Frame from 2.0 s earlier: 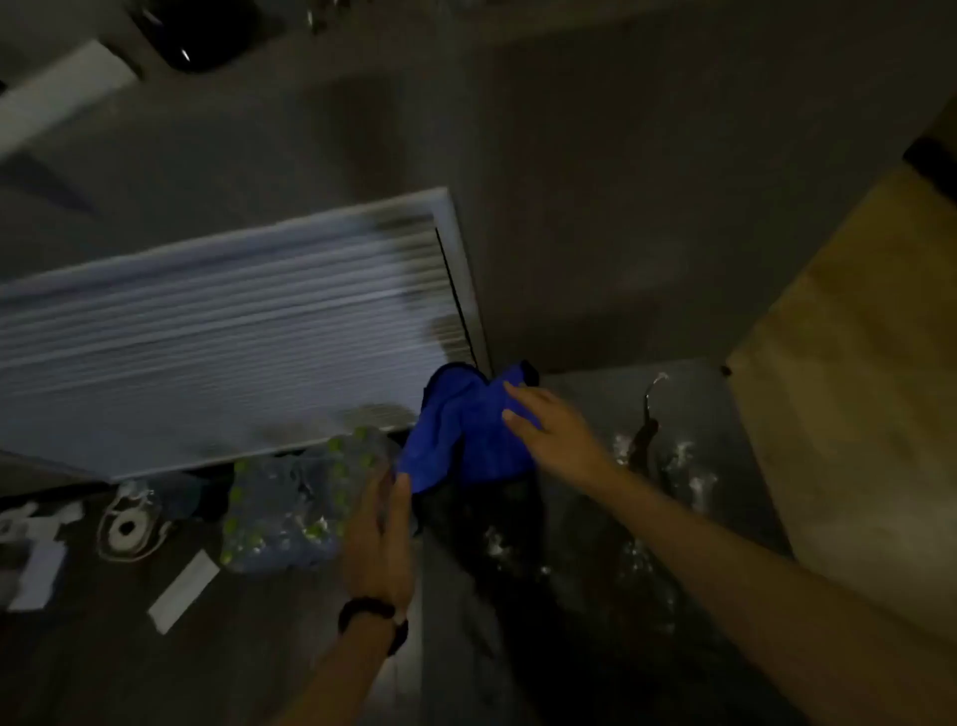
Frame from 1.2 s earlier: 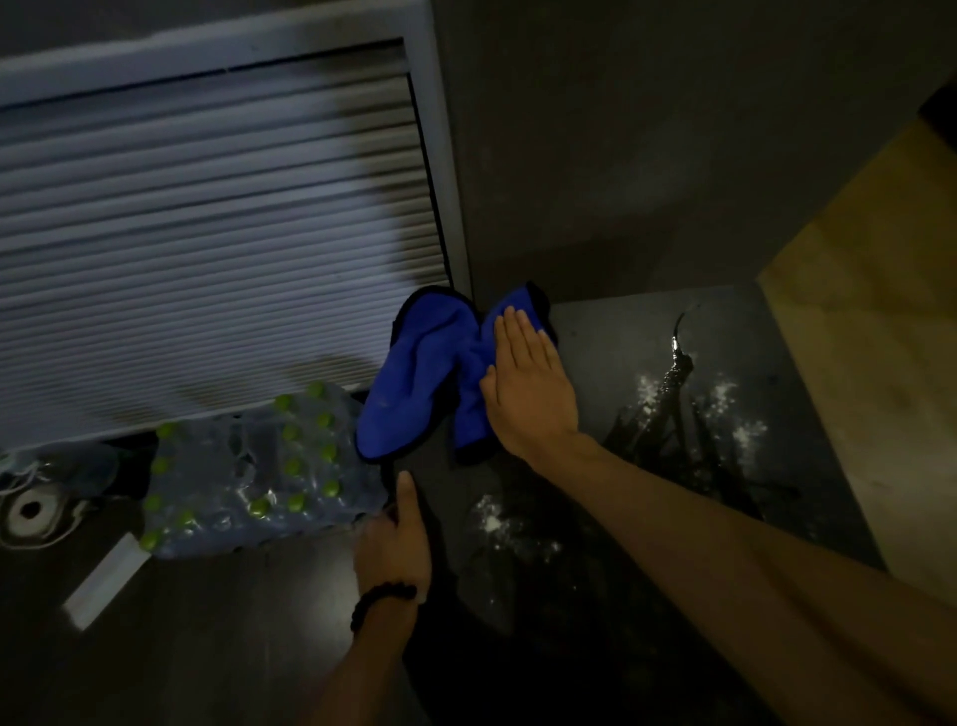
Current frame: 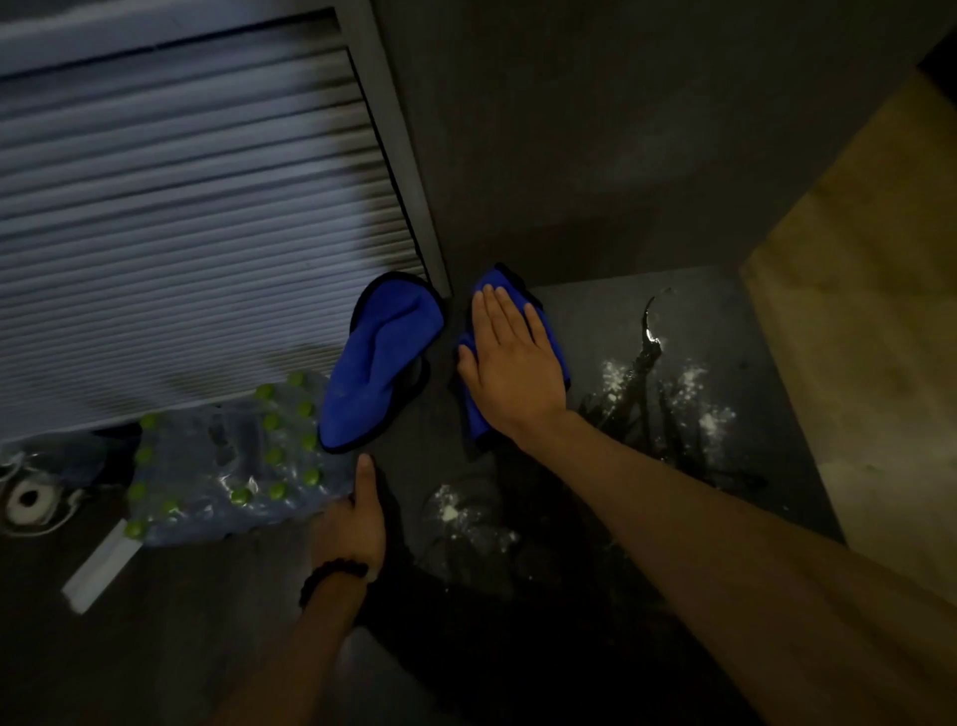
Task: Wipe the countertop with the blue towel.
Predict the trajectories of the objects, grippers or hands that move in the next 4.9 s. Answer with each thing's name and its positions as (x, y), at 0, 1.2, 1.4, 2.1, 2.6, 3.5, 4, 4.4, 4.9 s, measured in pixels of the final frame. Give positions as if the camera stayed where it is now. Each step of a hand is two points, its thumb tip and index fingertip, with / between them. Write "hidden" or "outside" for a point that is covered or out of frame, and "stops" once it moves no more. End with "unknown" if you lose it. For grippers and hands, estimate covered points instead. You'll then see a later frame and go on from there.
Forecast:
blue towel with black trim: (510, 356) (552, 350) (578, 348) (665, 341) (715, 343) (700, 413) (592, 435) (541, 442) (502, 454)
left hand: (360, 453)/(342, 451) (362, 431)/(352, 458) (361, 430)/(342, 444) (363, 431)/(347, 460) (363, 431)/(334, 437) (360, 432)/(328, 441) (359, 435)/(338, 452) stops
right hand: (467, 346)/(486, 295) (510, 336)/(527, 287) (534, 333)/(551, 283) (623, 323)/(640, 275) (677, 326)/(695, 279) (658, 400)/(677, 350) (549, 429)/(563, 373) (496, 444)/(503, 385) (452, 459)/(455, 399)

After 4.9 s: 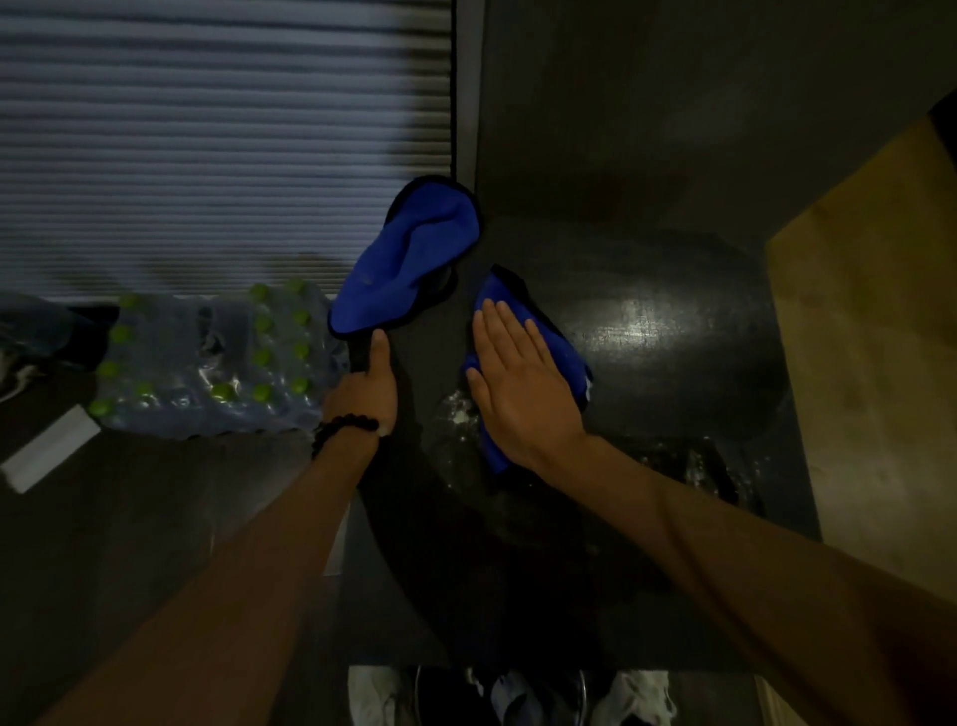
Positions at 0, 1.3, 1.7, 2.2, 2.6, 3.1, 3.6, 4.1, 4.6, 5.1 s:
blue towel with black trim: (523, 367) (484, 377) (466, 385) (434, 403) (445, 415) (457, 442) (503, 478) (602, 488) (679, 486) (669, 483)
two-sided blue and dark gray towel: (407, 254) (425, 242) (442, 240) stops
left hand: (376, 328)/(360, 358) (409, 253)/(403, 232) (434, 247)/(432, 211) (406, 299)/(373, 313) (407, 298)/(393, 325) (402, 301)/(373, 324) (401, 301)/(383, 329) (402, 304)/(381, 321) (399, 302)/(364, 309) (396, 305)/(375, 333)
right hand: (472, 365)/(483, 310) (422, 360)/(442, 311) (392, 390)/(392, 336) (400, 425)/(385, 401) (386, 380)/(447, 330) (394, 442)/(405, 369) (457, 507)/(434, 439) (554, 526)/(517, 464) (644, 526)/(595, 469) (619, 491)/(638, 408)

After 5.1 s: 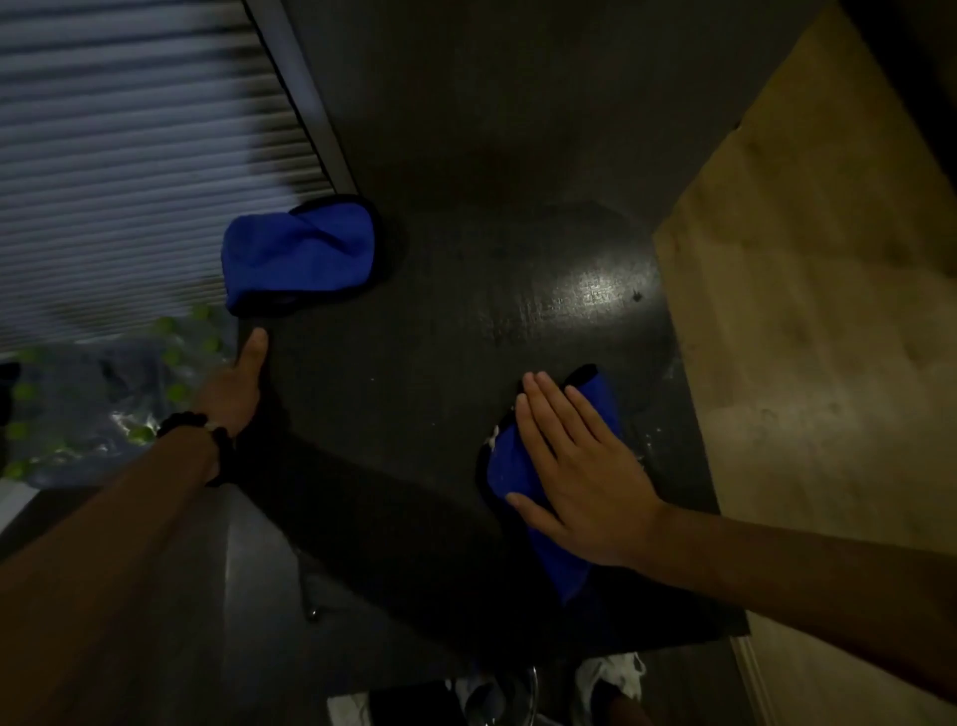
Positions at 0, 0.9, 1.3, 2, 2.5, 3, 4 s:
blue towel with black trim: (556, 472) (637, 455) (663, 503) (652, 545) (648, 549) (637, 554) (465, 576)
left hand: (259, 329)/(260, 357) (259, 323)/(246, 351) (258, 328)/(236, 350) (256, 322)/(241, 330) (256, 324)/(237, 336) (253, 330)/(233, 347) (249, 351)/(263, 350)
right hand: (505, 488)/(524, 398) (601, 444)/(620, 376) (625, 476)/(667, 416) (627, 528)/(640, 448) (618, 583)/(565, 525) (601, 565)/(586, 489) (428, 550)/(474, 489)

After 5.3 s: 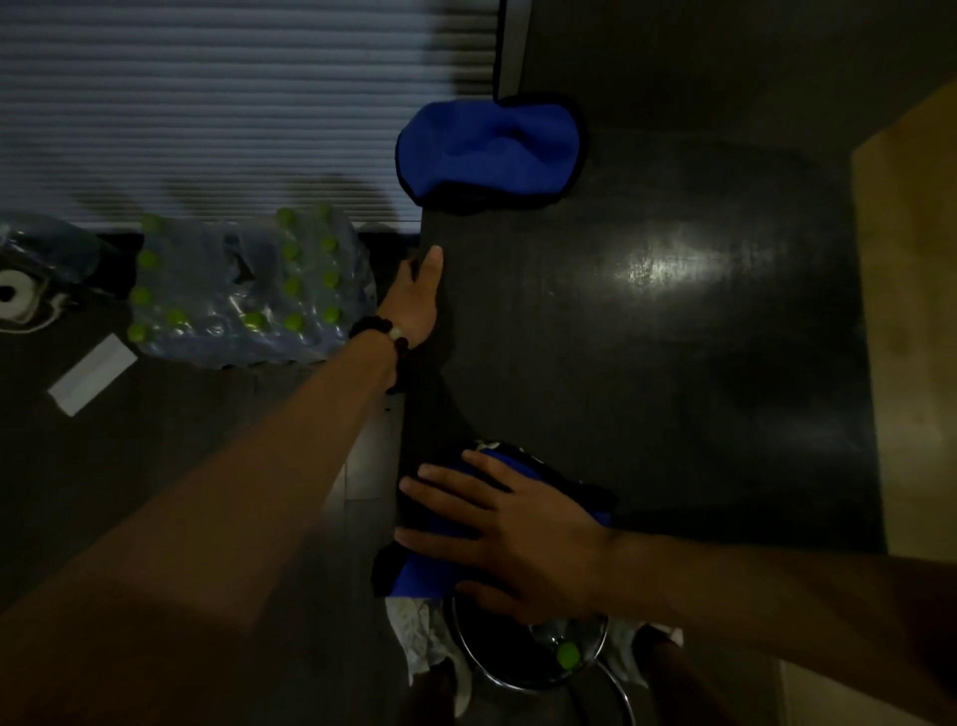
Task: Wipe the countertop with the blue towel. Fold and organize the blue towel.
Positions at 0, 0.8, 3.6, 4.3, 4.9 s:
blue towel with black trim: (486, 524) (677, 449) (910, 100) (863, 147) (894, 83)
left hand: (437, 240)/(424, 253) (434, 243)/(421, 253) outside (774, 69)/outside outside
right hand: (458, 575)/(405, 518) (647, 474)/(599, 423) outside/(954, 10) outside outside

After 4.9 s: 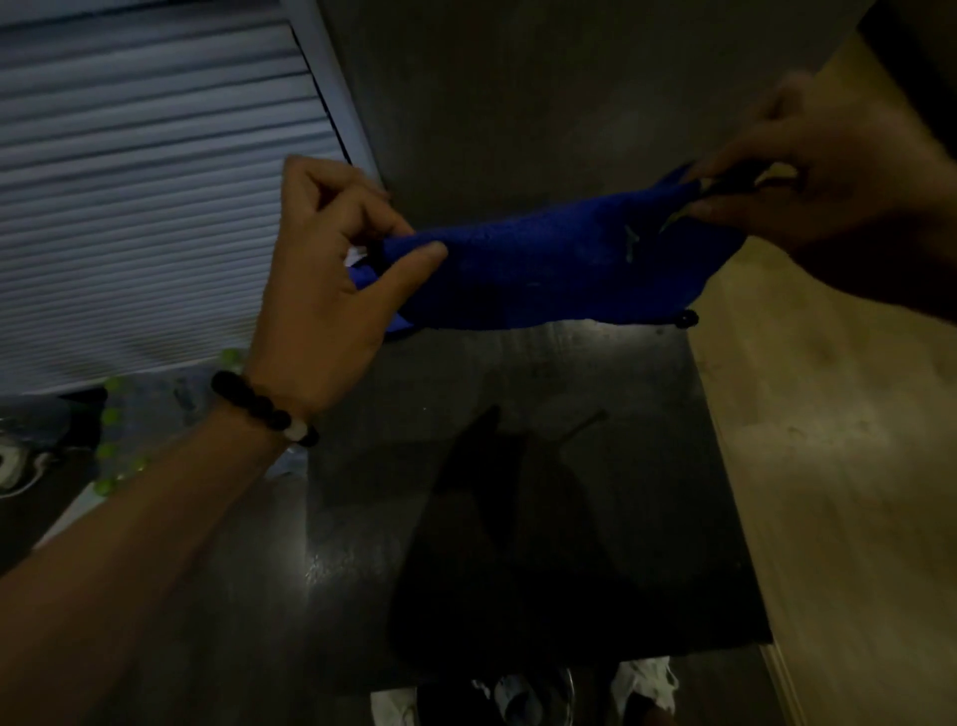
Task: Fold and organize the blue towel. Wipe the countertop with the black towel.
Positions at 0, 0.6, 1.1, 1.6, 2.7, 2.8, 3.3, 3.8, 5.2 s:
blue towel with black trim: (556, 266) (622, 292) (536, 294) (514, 296) (479, 282) (493, 245) (449, 214) (352, 315) (353, 316)
two-sided blue and dark gray towel: (374, 296) (374, 296) (374, 296) (374, 296) (361, 282) (366, 289) (250, 249) (155, 248) (511, 346)
left hand: (433, 241)/(407, 236) (596, 325)/(604, 303) (514, 269)/(548, 249) (518, 248)/(535, 232) (397, 303)/(392, 265) (391, 324)/(364, 274) (215, 239)/(220, 231) (102, 226)/(117, 216) (445, 324)/(442, 363)
right hand: (710, 224)/(706, 197) (598, 170)/(569, 160) (572, 341)/(543, 322) (528, 285)/(554, 196) (487, 275)/(470, 259) (502, 236)/(491, 215) (456, 217)/(445, 197) (369, 351)/(333, 317) (491, 333)/(513, 280)

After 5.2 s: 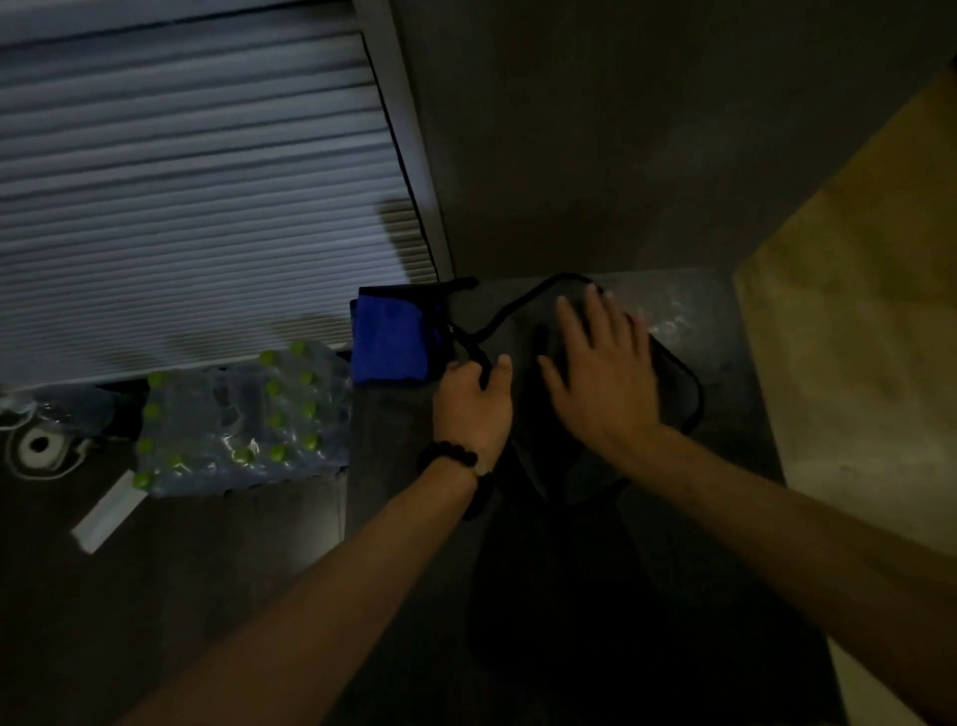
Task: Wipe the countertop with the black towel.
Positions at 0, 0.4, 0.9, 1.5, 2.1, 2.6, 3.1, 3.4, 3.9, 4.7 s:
two-sided blue and dark gray towel: (576, 382) (547, 358) (534, 351) (561, 349) (611, 348) (670, 347) (681, 360) (688, 390) (674, 431) (525, 472)
left hand: (502, 351)/(497, 393) (392, 348)/(383, 302) (413, 376)/(389, 330) (410, 367)/(388, 321) (411, 371)/(367, 328) (398, 363)/(348, 365) (406, 360)/(360, 370) (403, 359)/(365, 376) (400, 361)/(364, 375) (335, 346)/(357, 354)
right hand: (545, 359)/(571, 303) (467, 352)/(495, 293) (462, 349)/(463, 292) (486, 340)/(497, 278) (539, 325)/(553, 265) (610, 317)/(626, 263) (639, 332)/(666, 281) (653, 355)/(683, 304) (635, 387)/(670, 338) (475, 447)/(499, 390)

